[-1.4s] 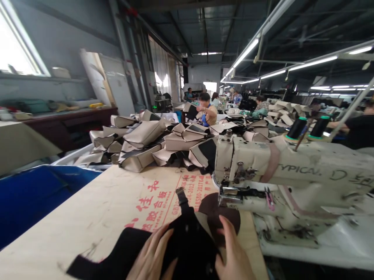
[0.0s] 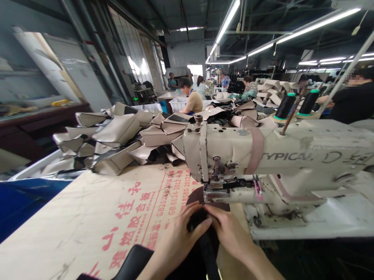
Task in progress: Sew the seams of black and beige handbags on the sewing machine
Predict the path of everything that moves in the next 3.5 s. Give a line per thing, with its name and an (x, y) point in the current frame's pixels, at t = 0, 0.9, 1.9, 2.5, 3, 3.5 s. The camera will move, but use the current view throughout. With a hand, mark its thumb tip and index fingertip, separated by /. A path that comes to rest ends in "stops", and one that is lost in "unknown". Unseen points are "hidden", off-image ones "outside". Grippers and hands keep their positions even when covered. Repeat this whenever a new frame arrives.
black and beige handbag: (190, 257) outside (170, 254) (168, 249) (167, 256) (166, 256)
left hand: (205, 221)/(202, 206) (203, 239)/(205, 216) (200, 240)/(207, 230) (203, 223)/(196, 234) (203, 212)/(196, 227) (195, 225)/(205, 216)
right hand: (210, 218)/(202, 207) (227, 250)/(211, 233) (212, 238)/(203, 232) (204, 235)/(210, 238) (206, 227)/(206, 220) (208, 221)/(205, 222)

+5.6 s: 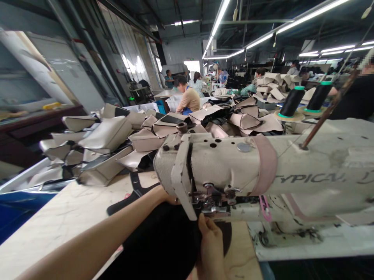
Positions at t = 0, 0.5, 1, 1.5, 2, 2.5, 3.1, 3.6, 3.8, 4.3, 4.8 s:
black and beige handbag: (161, 237) (156, 238) (136, 249) (143, 242) (142, 242) (144, 241) (143, 240) (146, 235) (145, 236) (143, 236) (142, 239)
right hand: (201, 213)/(195, 221) (204, 213)/(197, 223) (202, 216)/(197, 221) (201, 217)/(198, 221) (204, 219)/(197, 225) (202, 217)/(197, 221) (201, 217)/(199, 222) (234, 225)/(236, 230) (341, 237)/(350, 223) (337, 246)/(343, 231) (221, 235)/(223, 253)

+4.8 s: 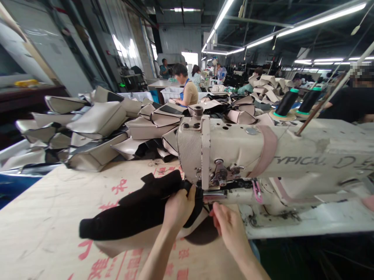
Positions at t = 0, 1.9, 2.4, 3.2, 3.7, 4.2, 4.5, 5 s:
black and beige handbag: (143, 215) (147, 208) (147, 209) (112, 232) (65, 237) (112, 192) (115, 217) (103, 229)
left hand: (193, 188)/(191, 200) (191, 185)/(190, 197) (188, 186)/(188, 201) (176, 207)/(171, 206) (131, 221)/(131, 224) (155, 195)/(153, 204) (145, 203)/(138, 214) (126, 216)/(119, 227)

